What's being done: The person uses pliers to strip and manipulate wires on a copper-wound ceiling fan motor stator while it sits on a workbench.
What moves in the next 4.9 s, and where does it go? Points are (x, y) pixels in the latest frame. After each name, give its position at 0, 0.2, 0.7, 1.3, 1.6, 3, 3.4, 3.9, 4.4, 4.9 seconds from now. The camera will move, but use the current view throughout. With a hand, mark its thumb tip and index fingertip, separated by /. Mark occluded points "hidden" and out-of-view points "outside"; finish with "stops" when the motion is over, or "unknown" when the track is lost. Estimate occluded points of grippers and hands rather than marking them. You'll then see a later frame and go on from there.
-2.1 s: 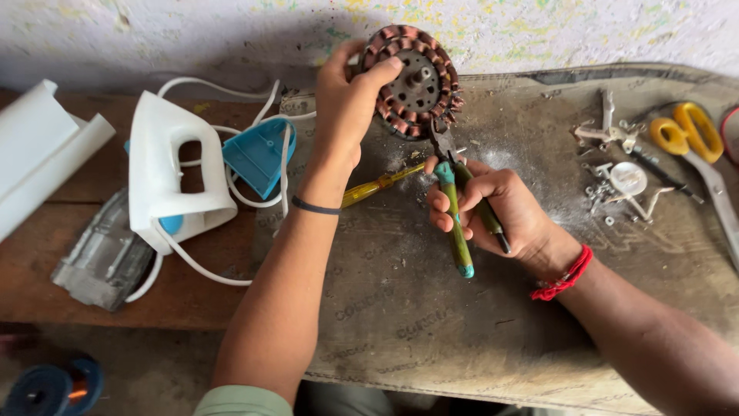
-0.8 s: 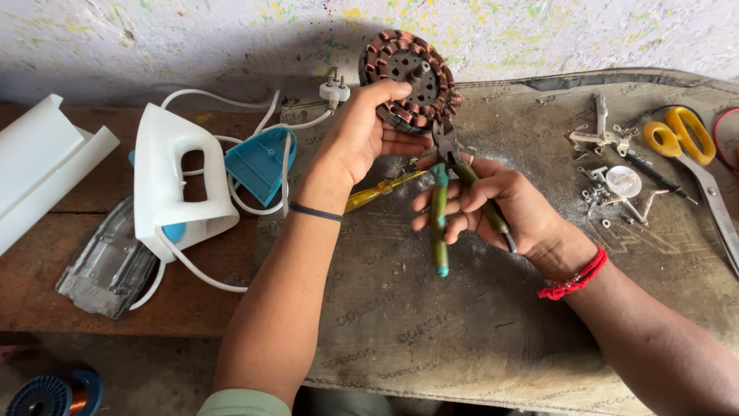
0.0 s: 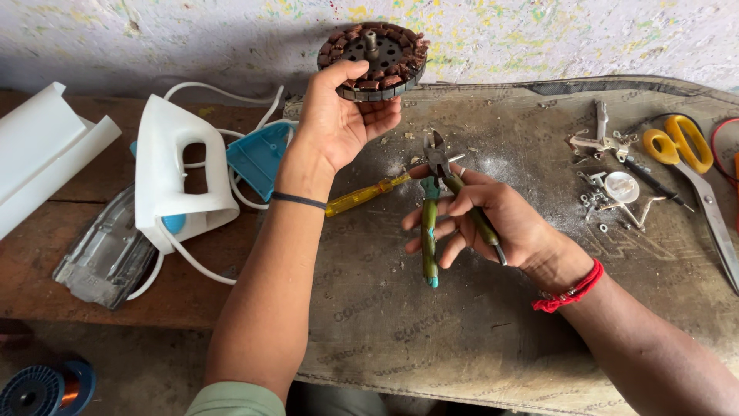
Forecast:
copper-wound fan stator: (372, 60) (371, 61) (380, 67) (383, 73) (381, 61) (400, 69) (401, 61) (397, 62) stops
green-handled cutting pliers: (445, 192) (444, 195) (458, 179) (448, 175) (455, 167) (454, 168) (455, 164) (452, 169) (454, 165) (453, 162)
left hand: (360, 64)/(391, 83) (363, 68)/(392, 88) (383, 76)/(397, 81) (395, 93)/(401, 84) (400, 97)/(405, 83) (410, 106)/(411, 87) (413, 97)/(415, 84) stops
right hand: (454, 206)/(416, 175) (449, 212)/(420, 173) (463, 211)/(446, 155) (474, 209)/(442, 150) (477, 200)/(454, 138) (446, 204)/(442, 194) (453, 201)/(439, 182) (462, 202)/(444, 190) (461, 201)/(440, 180) (460, 199)/(440, 177)

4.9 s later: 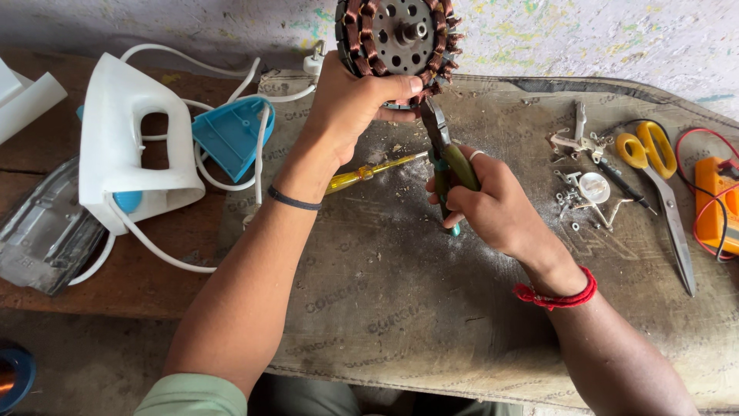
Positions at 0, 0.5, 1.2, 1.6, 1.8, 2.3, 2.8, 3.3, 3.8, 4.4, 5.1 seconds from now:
copper-wound fan stator: (397, 42) (400, 41) (403, 29) (386, 23) (380, 25) (388, 30) (395, 34) (405, 40) (407, 44) (403, 44) (413, 46)
left hand: (414, 83)/(416, 67) (417, 86)/(419, 67) (425, 76)/(423, 51) (413, 63)/(414, 44) (409, 55)/(408, 35) (412, 59)/(411, 44) (417, 65)/(415, 54) (424, 75)/(418, 50) (425, 76)/(421, 71) (425, 70)/(423, 60) (429, 78)/(424, 84)
right hand: (452, 195)/(433, 170) (434, 185)/(430, 178) (410, 182)/(446, 188) (452, 182)/(438, 152) (458, 189)/(431, 163) (453, 190)/(432, 150) (455, 188)/(437, 162) (411, 208)/(430, 200) (403, 192)/(440, 196) (451, 197)/(428, 173) (436, 195)/(434, 186)

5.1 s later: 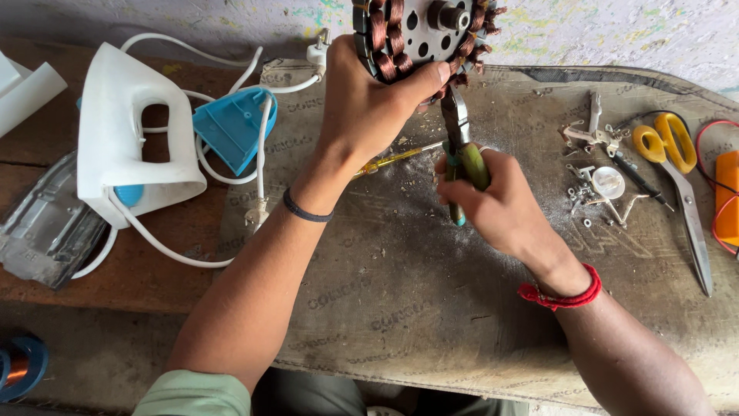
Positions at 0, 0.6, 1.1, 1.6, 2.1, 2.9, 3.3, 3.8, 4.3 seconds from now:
copper-wound fan stator: (424, 30) (424, 36) (416, 28) (407, 29) (409, 27) (415, 32) (422, 33) stops
left hand: (441, 65)/(436, 71) (442, 58)/(437, 55) (435, 54)/(430, 59) (430, 48)/(430, 48) (428, 52)/(426, 52) (434, 59)/(435, 53) (438, 54)/(423, 61) (437, 57)/(417, 73) (437, 63)/(435, 60)
right hand: (446, 189)/(444, 180) (422, 175)/(448, 183) (461, 190)/(435, 157) (460, 190)/(437, 162) (460, 191)/(439, 168) (404, 194)/(442, 195) (429, 168)/(453, 172) (459, 188)/(434, 162) (428, 195)/(433, 188)

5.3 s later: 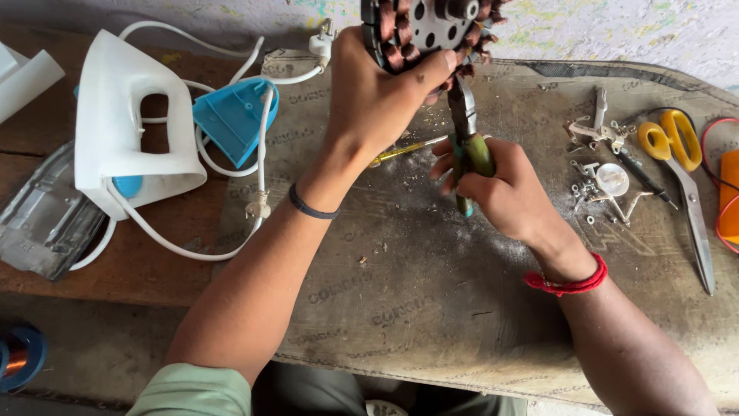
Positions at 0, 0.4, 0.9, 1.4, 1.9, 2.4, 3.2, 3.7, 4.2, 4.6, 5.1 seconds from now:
copper-wound fan stator: (430, 25) (435, 27) (431, 27) (427, 19) (415, 50) (378, 41) (399, 44) (411, 50) (419, 50) (408, 48) (415, 48)
green-handled cutting pliers: (469, 141) (467, 143) (464, 149) (479, 129) (467, 161) (454, 190) (454, 166) (464, 166) (464, 164) (447, 169) (459, 168)
left hand: (447, 52)/(437, 66) (448, 61)/(437, 73) (446, 60)/(445, 58) (446, 55)/(440, 54) (427, 76)/(431, 73) (381, 51)/(396, 58) (407, 67)/(414, 68) (421, 75)/(425, 77) (429, 84)/(431, 78) (413, 76)/(419, 75) (419, 76)/(424, 75)
right hand: (465, 184)/(439, 155) (468, 187)/(446, 165) (426, 184)/(448, 192) (474, 151)/(489, 137) (476, 193)/(446, 179) (476, 219)/(415, 192) (484, 198)/(418, 165) (500, 159)/(431, 154) (440, 203)/(446, 189) (453, 202)/(416, 165) (476, 187)/(421, 156)

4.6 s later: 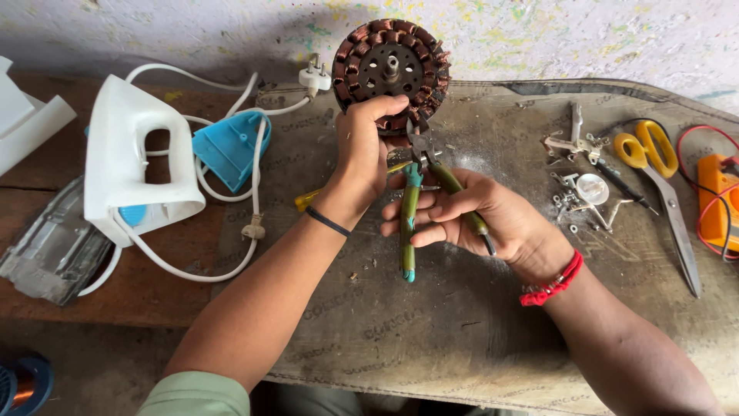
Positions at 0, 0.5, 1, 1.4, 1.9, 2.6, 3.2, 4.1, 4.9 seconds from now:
copper-wound fan stator: (390, 74) (396, 74) (394, 73) (403, 75) (392, 74) (386, 73) (394, 78) (364, 61) (389, 70)
left hand: (396, 98)/(401, 97) (400, 98)/(406, 96) (401, 100)/(404, 98) (406, 103)/(409, 102) (396, 102)/(396, 108) (388, 96)/(388, 103) (397, 107)/(395, 108) (364, 80)/(369, 87) (378, 91)/(379, 97)
right hand: (435, 209)/(401, 177) (455, 196)/(405, 169) (447, 194)/(401, 170) (455, 216)/(415, 190) (459, 217)/(413, 195) (457, 211)/(414, 189) (453, 206)/(418, 188) (467, 203)/(400, 170) (470, 201)/(401, 171)

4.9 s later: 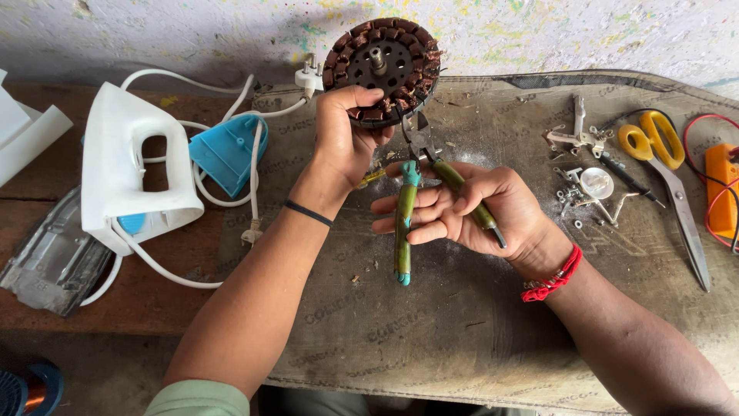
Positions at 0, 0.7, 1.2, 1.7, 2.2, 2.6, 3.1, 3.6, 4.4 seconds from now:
copper-wound fan stator: (381, 70) (394, 78) (399, 82) (398, 83) (402, 83) (404, 83) (399, 81) (402, 83) (382, 69)
green-handled cutting pliers: (428, 180) (433, 183) (436, 190) (430, 190) (438, 189) (437, 190) (429, 191) (449, 191) (510, 141)
left hand: (372, 91)/(373, 97) (381, 102)/(385, 102) (385, 109)/(393, 103) (384, 109)/(392, 105) (389, 108)/(396, 108) (391, 109)/(398, 108) (386, 106)/(393, 101) (390, 109)/(398, 107) (379, 84)/(388, 94)
right hand: (466, 201)/(396, 172) (471, 197)/(402, 174) (455, 205)/(395, 176) (454, 216)/(395, 170) (468, 206)/(405, 168) (456, 213)/(406, 171) (457, 213)/(390, 168) (466, 204)/(426, 172) (506, 152)/(497, 117)

